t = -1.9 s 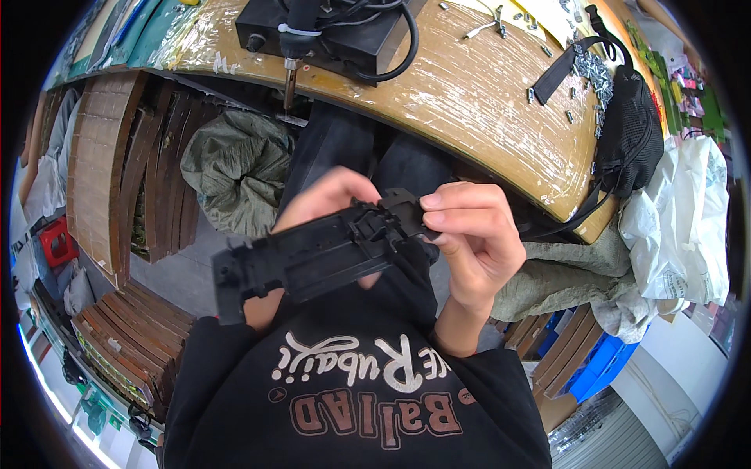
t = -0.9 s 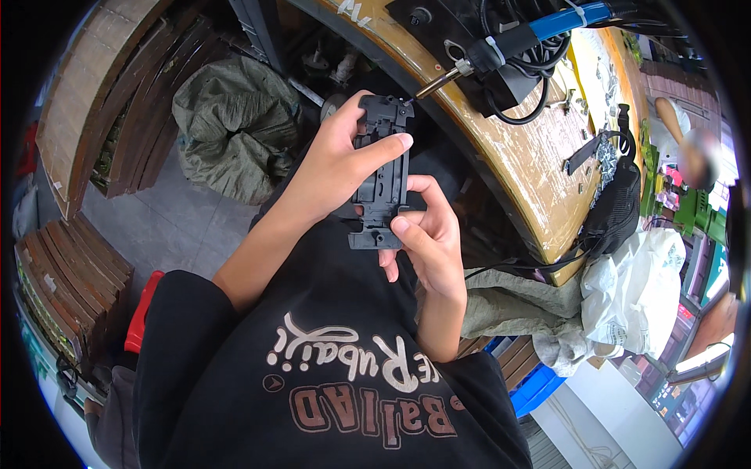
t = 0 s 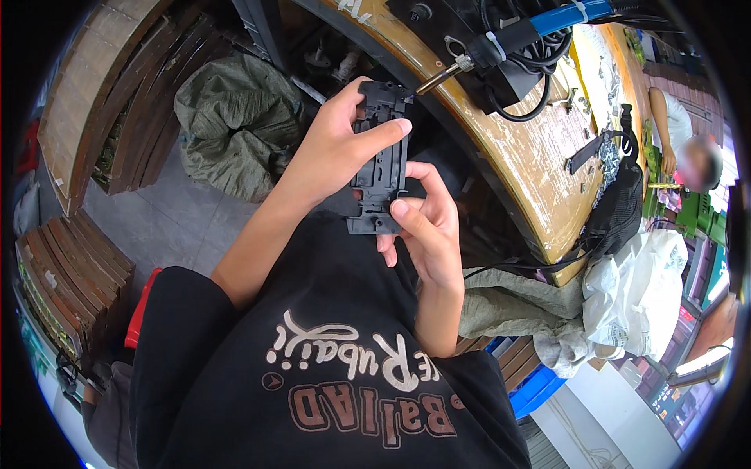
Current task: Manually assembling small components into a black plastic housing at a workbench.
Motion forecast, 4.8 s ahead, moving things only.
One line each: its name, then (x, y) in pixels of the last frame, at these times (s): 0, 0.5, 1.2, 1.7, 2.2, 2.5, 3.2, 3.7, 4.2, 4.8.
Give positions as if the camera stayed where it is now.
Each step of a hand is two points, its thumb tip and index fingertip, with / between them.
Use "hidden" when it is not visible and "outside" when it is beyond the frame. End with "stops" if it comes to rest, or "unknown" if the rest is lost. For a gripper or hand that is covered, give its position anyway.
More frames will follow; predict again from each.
black plastic housing: (380, 158) (384, 161) (382, 168) (396, 183) (546, 331) hidden hidden hidden hidden hidden
left hand: (406, 128)/(396, 108) (409, 130)/(399, 110) (404, 139)/(395, 117) (410, 159)/(403, 147) (397, 178)/(400, 187) (410, 184)/(409, 195) (364, 145)/(370, 158) outside outside outside
right hand: (396, 200)/(393, 172) (398, 203)/(399, 175) (395, 211)/(396, 183) (407, 220)/(415, 210) (534, 324)/(533, 327) (481, 294)/(484, 301) (576, 192)/(586, 193) (578, 183)/(581, 187) (583, 195)/(583, 197) (592, 195)/(595, 192)

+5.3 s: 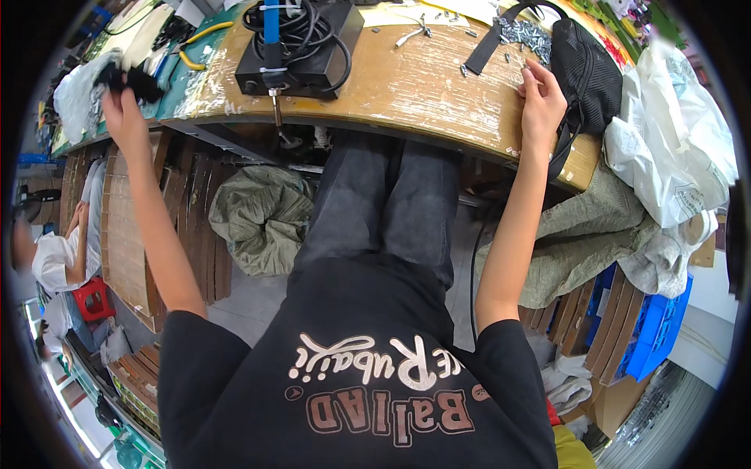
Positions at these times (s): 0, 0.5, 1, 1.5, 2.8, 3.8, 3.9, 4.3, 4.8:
black plastic housing: (129, 81) (251, 217) (295, 219) (304, 213) (375, 204) (377, 207) (378, 207) (378, 208) (326, 225)
small silver metal component: hidden hidden hidden hidden (400, 176) (402, 182) (402, 184) (402, 179) (356, 179)
left hand: (127, 85)/(125, 78) (227, 204)/(260, 183) (289, 213)/(309, 186) (309, 217)/(318, 199) (385, 223)/(384, 184) (378, 225)/(382, 185) (379, 228)/(385, 188) (375, 227)/(383, 189) (335, 194)/(364, 195)
right hand: (525, 70)/(527, 61) (541, 71)/(540, 65) (548, 77)/(547, 71) (551, 84)/(552, 75) (409, 181)/(405, 165) (409, 189)/(412, 177) (409, 188)/(413, 176) (409, 184)/(409, 170) (362, 176)/(351, 167)

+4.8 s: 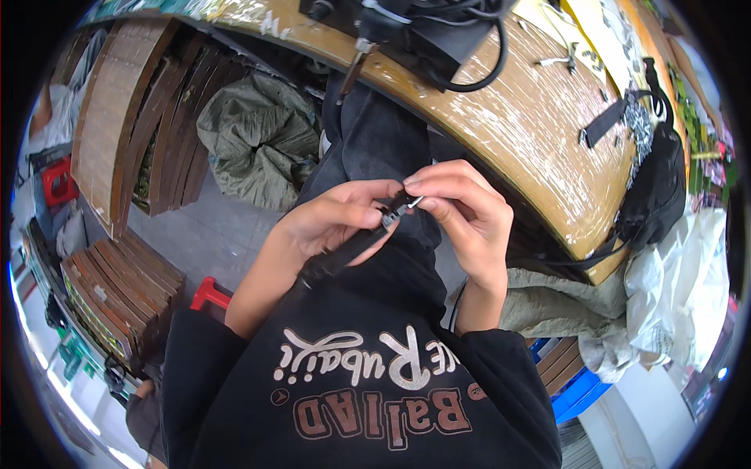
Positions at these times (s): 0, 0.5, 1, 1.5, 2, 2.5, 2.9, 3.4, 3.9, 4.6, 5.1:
black plastic housing: (356, 244) (336, 189) (332, 183) (331, 179) (332, 175) (330, 171) (406, 210) (530, 286) hidden hidden hidden
left hand: (381, 213)/(409, 214) (347, 151)/(333, 130) (348, 144)/(332, 125) (347, 146)/(334, 120) (347, 140)/(335, 119) (344, 136)/(333, 113) (347, 182)/(352, 160) (349, 163)/(353, 156) (258, 113)/(267, 105) outside outside
right hand: (421, 201)/(415, 187) (359, 221)/(359, 185) (349, 219)/(354, 181) (345, 217)/(352, 179) (343, 211)/(354, 173) (346, 206)/(353, 169) (427, 252)/(441, 243) (526, 291)/(526, 296) (597, 274)/(608, 279) (613, 148)/(614, 155) (619, 156)/(622, 157)

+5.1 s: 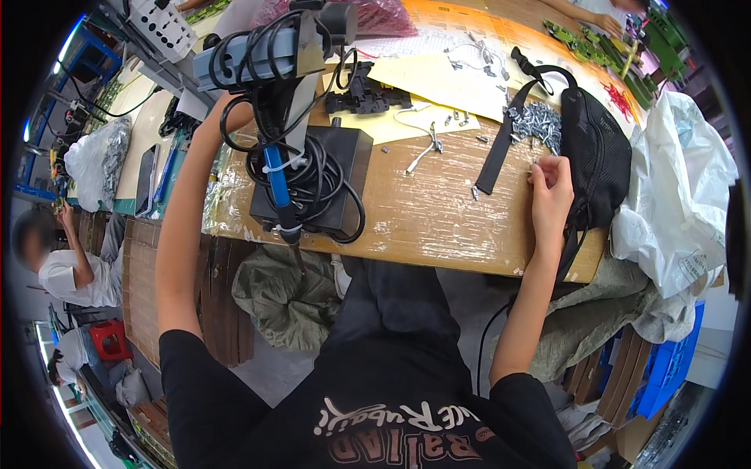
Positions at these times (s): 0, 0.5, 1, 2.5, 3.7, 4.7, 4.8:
black plastic housing: hidden (200, 201) (245, 328) (350, 352) (344, 360) (356, 369) (356, 367)
small silver metal component: hidden (533, 164) (489, 231) (381, 313) (372, 325) (389, 337) (389, 335)
left hand: (254, 106)/(255, 97) (210, 211)/(203, 194) (227, 347)/(263, 278) (344, 341)/(397, 339) (338, 355)/(398, 347) (350, 365)/(407, 353) (349, 363)/(407, 351)
right hand: (536, 166)/(540, 163) (533, 165)/(539, 160) (491, 238)/(489, 226) (392, 311)/(394, 301) (378, 323)/(399, 308) (387, 342)/(372, 325) (388, 334)/(373, 320)

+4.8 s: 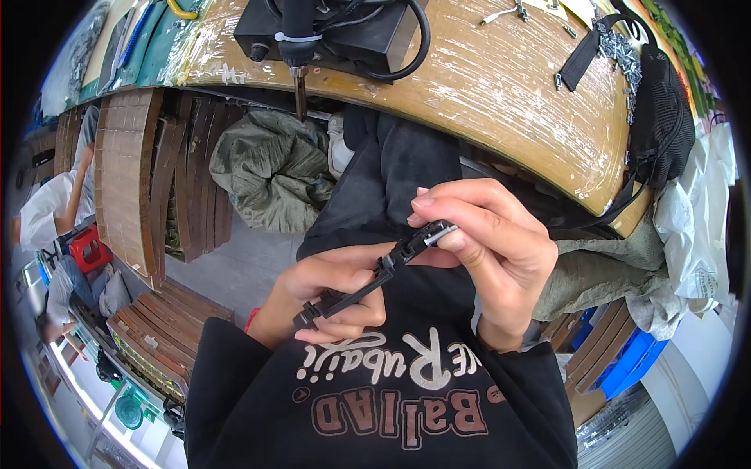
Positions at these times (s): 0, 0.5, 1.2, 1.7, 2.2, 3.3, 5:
black plastic housing: (373, 279) (380, 280) (433, 252) (452, 229) (458, 221) (450, 227) (329, 195)
small silver metal component: (440, 234) (440, 235) (479, 228) (468, 222) (471, 219) (466, 222) hidden
left hand: (365, 271)/(439, 258) (374, 276)/(446, 260) (434, 263)/(450, 217) (414, 252)/(439, 213) (415, 244)/(446, 207) (419, 245)/(440, 212) (319, 146)/(319, 148)
right hand: (436, 233)/(421, 206) (443, 226)/(430, 208) (471, 227)/(488, 208) (467, 222)/(485, 216) (474, 218)/(491, 214) (468, 219)/(486, 213) (338, 221)/(349, 167)

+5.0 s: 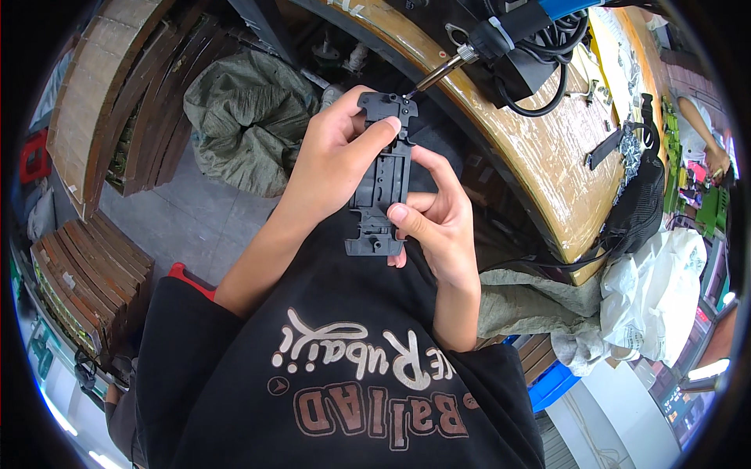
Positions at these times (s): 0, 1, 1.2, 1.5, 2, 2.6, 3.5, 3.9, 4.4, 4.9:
black plastic housing: (381, 176) (380, 171) (380, 170) (381, 165) (381, 164) (459, 255) hidden hidden hidden hidden
left hand: (394, 122)/(391, 123) (391, 115)/(389, 116) (391, 113)/(387, 115) (392, 109)/(390, 110) (394, 110)/(392, 107) (408, 190)/(409, 187) (399, 188)/(399, 190) (361, 162)/(364, 163) outside outside
right hand: (389, 207)/(403, 155) (387, 201)/(401, 147) (388, 198)/(400, 145) (390, 195)/(403, 142) (390, 194)/(403, 141) (468, 281)/(465, 258) (500, 283)/(501, 283) (613, 204)/(621, 201) (612, 150)/(615, 149) (609, 162)/(612, 168)

